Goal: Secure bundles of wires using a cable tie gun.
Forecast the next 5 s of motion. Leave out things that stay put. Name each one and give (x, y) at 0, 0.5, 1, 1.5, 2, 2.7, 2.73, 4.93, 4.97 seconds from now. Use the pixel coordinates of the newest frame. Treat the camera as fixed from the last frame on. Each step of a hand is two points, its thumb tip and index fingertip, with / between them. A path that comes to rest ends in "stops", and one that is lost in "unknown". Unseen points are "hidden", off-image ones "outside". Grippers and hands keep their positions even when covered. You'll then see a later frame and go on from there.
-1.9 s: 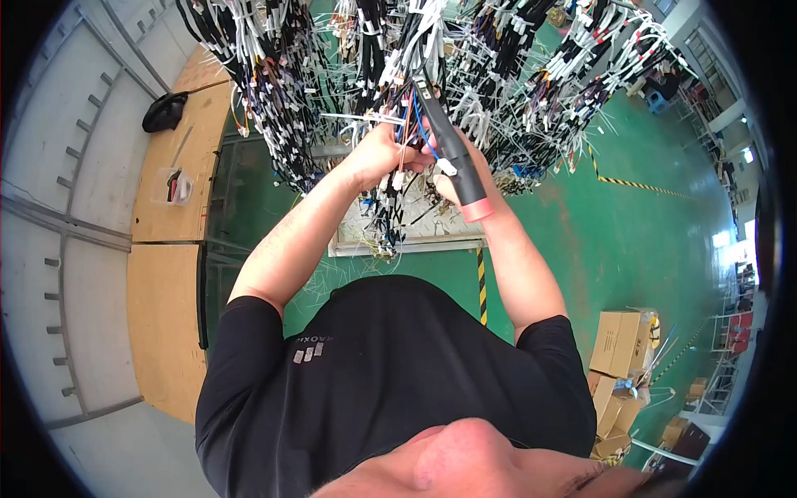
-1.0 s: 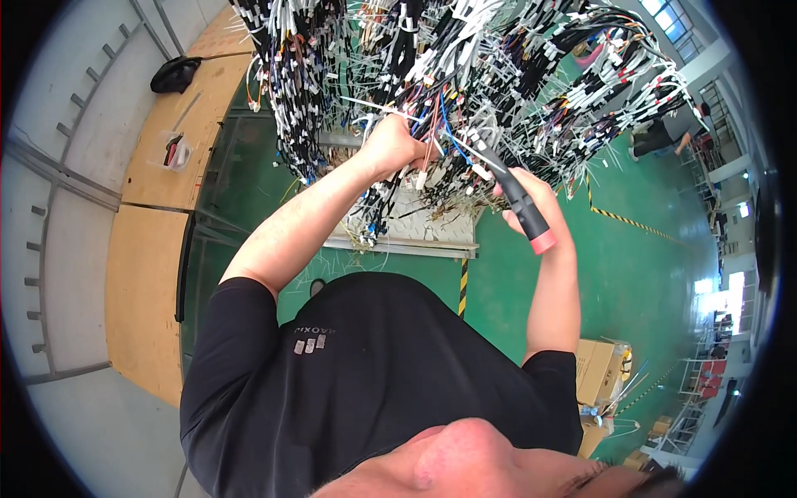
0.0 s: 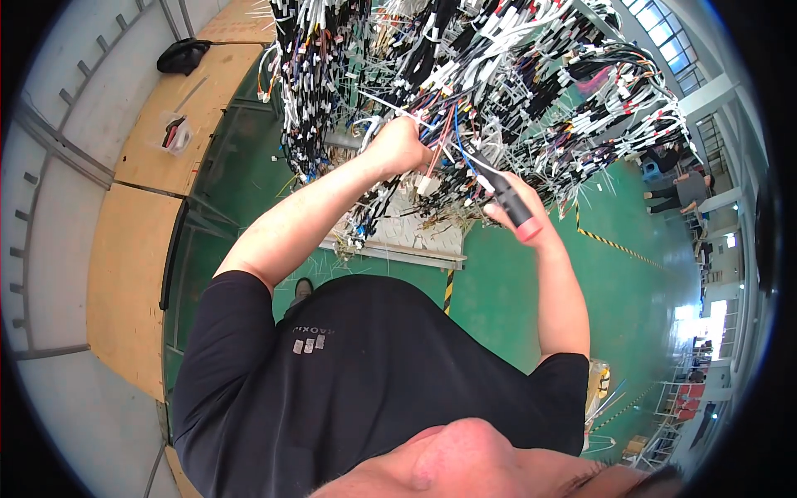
black cable tie gun with red cap: (503, 194) (504, 197) (485, 209) (483, 209) (471, 219) (499, 189) (498, 188) (469, 209) (470, 209)
right hand: (483, 210)/(487, 179) (494, 216)/(489, 182) (498, 203)/(494, 195) (493, 205)/(494, 194) (453, 229)/(463, 201) (460, 204)/(467, 168) (461, 201)/(468, 167) (486, 210)/(471, 183) (485, 210)/(470, 183)

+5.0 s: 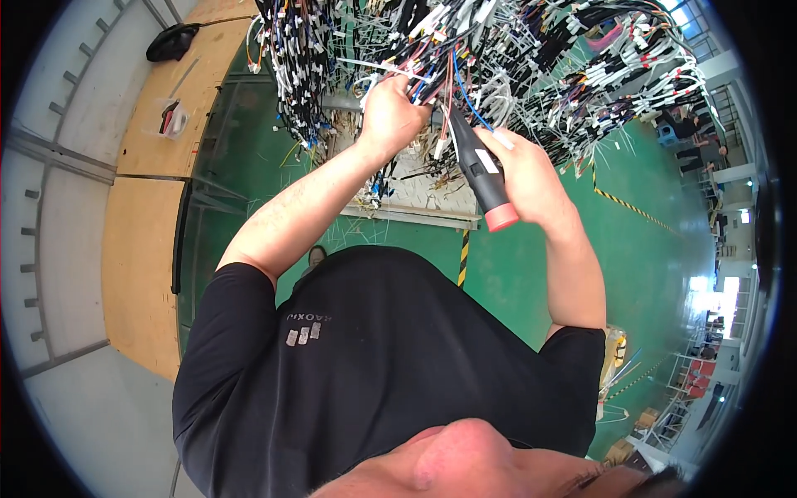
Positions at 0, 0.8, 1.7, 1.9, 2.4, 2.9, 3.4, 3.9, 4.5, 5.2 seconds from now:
black cable tie gun with red cap: (477, 167) (464, 162) (494, 182) (530, 168) (524, 167) (507, 155) (491, 164) (480, 168) (475, 164) (466, 183)
black and white wire harness bundle: (418, 90) (409, 87) (424, 86) (435, 87) (447, 85) (443, 79) (437, 74) (434, 77) (430, 78) (424, 94)
left hand: (426, 106)/(424, 91) (416, 101)/(411, 94) (441, 117)/(427, 91) (445, 117)/(449, 100) (463, 123)/(464, 95) (451, 116)/(439, 88) (440, 119)/(429, 90) (441, 120)/(428, 86) (439, 117)/(427, 88) (435, 130)/(429, 106)
right hand: (494, 167)/(475, 138) (475, 163)/(471, 137) (467, 185)/(478, 159) (488, 181)/(495, 149) (505, 190)/(505, 145) (507, 178)/(500, 134) (493, 172)/(491, 134) (492, 165)/(491, 150) (487, 170)/(491, 154) (466, 186)/(478, 164)

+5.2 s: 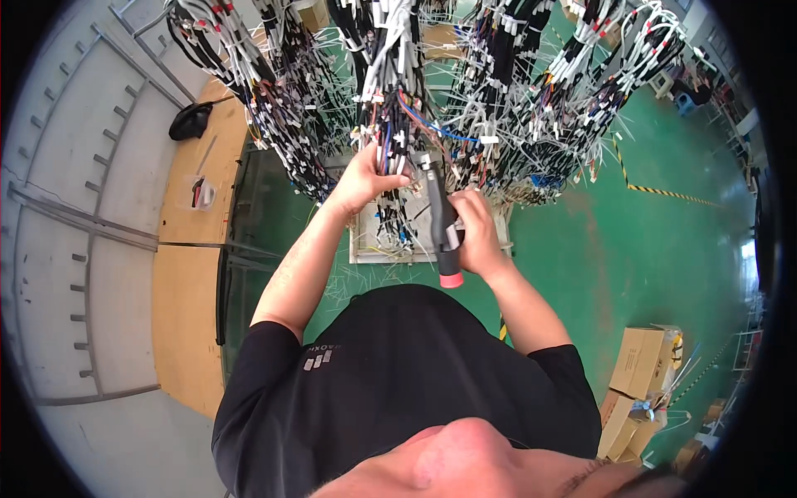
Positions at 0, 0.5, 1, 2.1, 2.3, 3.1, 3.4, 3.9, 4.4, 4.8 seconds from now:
black cable tie gun with red cap: (442, 224) (468, 217) (440, 220) (419, 255) (411, 265) (437, 295) (420, 280) (446, 280) (429, 286) (422, 292)
black and white wire harness bundle: (390, 147) (373, 153) (376, 163) (397, 204) (390, 212) (362, 240) (359, 251) (370, 246) (369, 241) (361, 232)
left hand: (407, 179)/(398, 156) (368, 185)/(387, 158) (356, 194)/(385, 177) (359, 262)/(361, 230) (381, 296)/(373, 239) (351, 289)/(363, 279) (364, 287)/(378, 278) (373, 288)/(381, 274) (379, 282)/(379, 270) (370, 283)/(368, 280)
right hand: (444, 227)/(449, 203) (444, 241)/(445, 217) (427, 243)/(412, 215) (401, 271)/(379, 255) (391, 269)/(377, 259) (409, 308)/(411, 284) (390, 312)/(380, 279) (418, 312)/(408, 278) (403, 314)/(400, 285) (403, 317)/(386, 281)

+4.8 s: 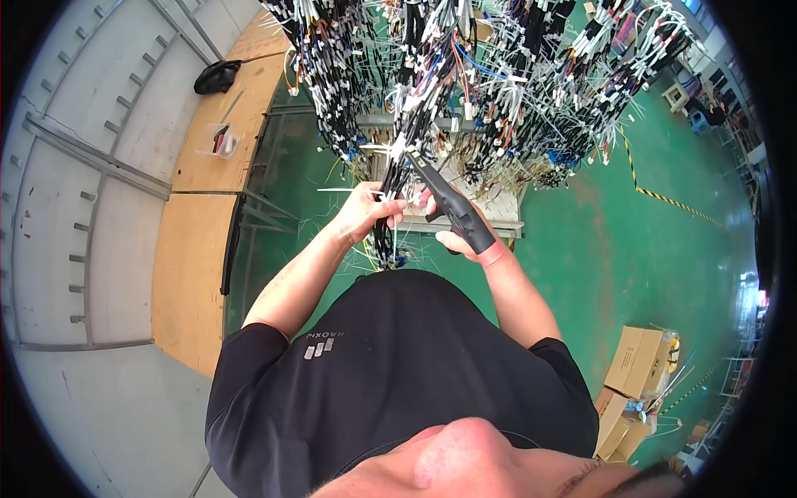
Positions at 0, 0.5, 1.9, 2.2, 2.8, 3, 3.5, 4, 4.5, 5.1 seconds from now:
black cable tie gun with red cap: (458, 212) (479, 222) (481, 220) (477, 199) (479, 179) (479, 176) (482, 187) (480, 185) (478, 186) (515, 211)
black and white wire harness bundle: (401, 156) (389, 152) (382, 148) (389, 146) (392, 153) (393, 155) (374, 143) (379, 148) (381, 147) (411, 165)
left hand: (405, 205)/(402, 205) (390, 197)/(385, 200) (360, 186)/(372, 203) (359, 179)/(381, 204) (378, 191)/(400, 207) (382, 189)/(405, 203) (361, 156)/(371, 161) (376, 170)/(375, 180) (363, 163)/(382, 171) (389, 193)/(429, 180)
right hand: (437, 238)/(425, 198) (461, 236)/(457, 210) (460, 231)/(467, 207) (458, 220)/(448, 194) (463, 205)/(443, 175) (464, 204)/(441, 174) (468, 211)/(451, 188) (465, 210)/(450, 184) (460, 207)/(450, 179) (489, 236)/(480, 203)

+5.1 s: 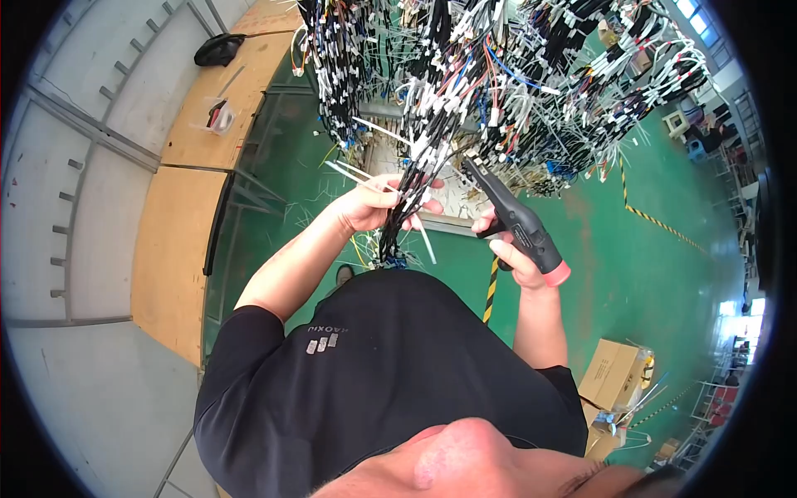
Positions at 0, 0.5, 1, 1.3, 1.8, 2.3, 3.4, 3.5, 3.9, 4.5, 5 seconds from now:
black cable tie gun with red cap: (521, 224) (513, 219) (495, 203) (481, 210) (467, 216) (464, 227) (465, 258) (464, 258) (453, 255) (450, 263) (448, 253)
black and white wire harness bundle: (421, 164) (437, 145) (432, 145) (430, 140) (433, 139) (429, 148) (425, 160) (424, 160) (423, 158) (416, 158) (396, 152)
left hand: (397, 191)/(435, 181) (423, 184)/(415, 160) (394, 177)/(407, 148) (391, 176)/(404, 147) (395, 175)/(410, 149) (400, 197)/(414, 152) (407, 207)/(389, 215) (406, 207)/(389, 215) (404, 210)/(385, 213) (397, 211)/(391, 209) (369, 180)/(375, 187)
right hand: (493, 245)/(487, 212) (494, 241)/(487, 211) (481, 229)/(476, 204) (466, 223)/(467, 206) (446, 221)/(465, 212) (468, 231)/(472, 207) (447, 273)/(450, 239) (446, 273)/(449, 239) (435, 266)/(441, 242) (435, 265)/(453, 261) (429, 263)/(437, 237)

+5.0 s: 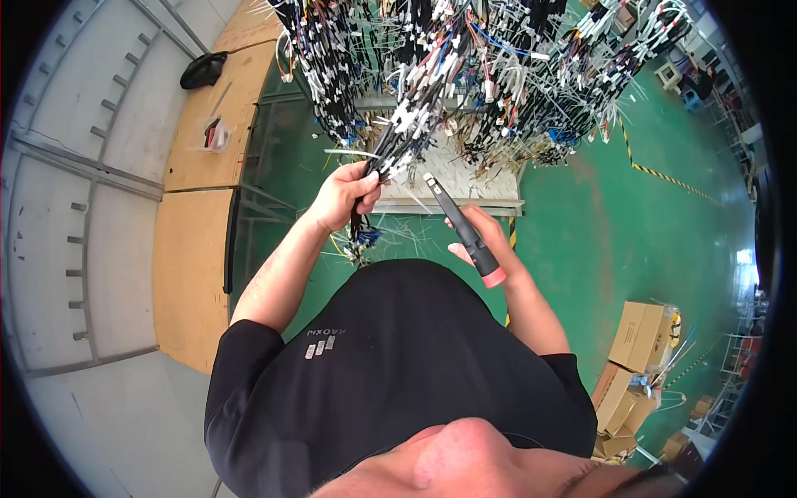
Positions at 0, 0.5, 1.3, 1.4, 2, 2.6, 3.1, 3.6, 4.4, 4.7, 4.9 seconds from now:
black cable tie gun with red cap: (467, 234) (467, 207) (476, 197) (473, 196) (477, 224) (469, 227) (452, 230) (460, 232) (461, 238) (470, 242) (466, 245)
left hand: (377, 172)/(384, 178) (397, 191)/(388, 175) (393, 185)/(376, 173) (393, 185)/(376, 175) (394, 181)/(399, 182) (398, 182)/(387, 181) (397, 181)/(384, 181) (402, 188)/(389, 182) (394, 184)/(397, 180) (405, 186)/(405, 183) (405, 189)/(405, 185)
right hand: (449, 247)/(454, 220) (440, 238)/(431, 207) (443, 219)/(445, 194) (440, 215)/(443, 192) (460, 246)/(451, 219) (468, 241)/(460, 217) (459, 229)/(454, 218) (463, 235)/(468, 236) (460, 242)/(468, 235) (467, 243)/(471, 238) (458, 256)/(455, 229)

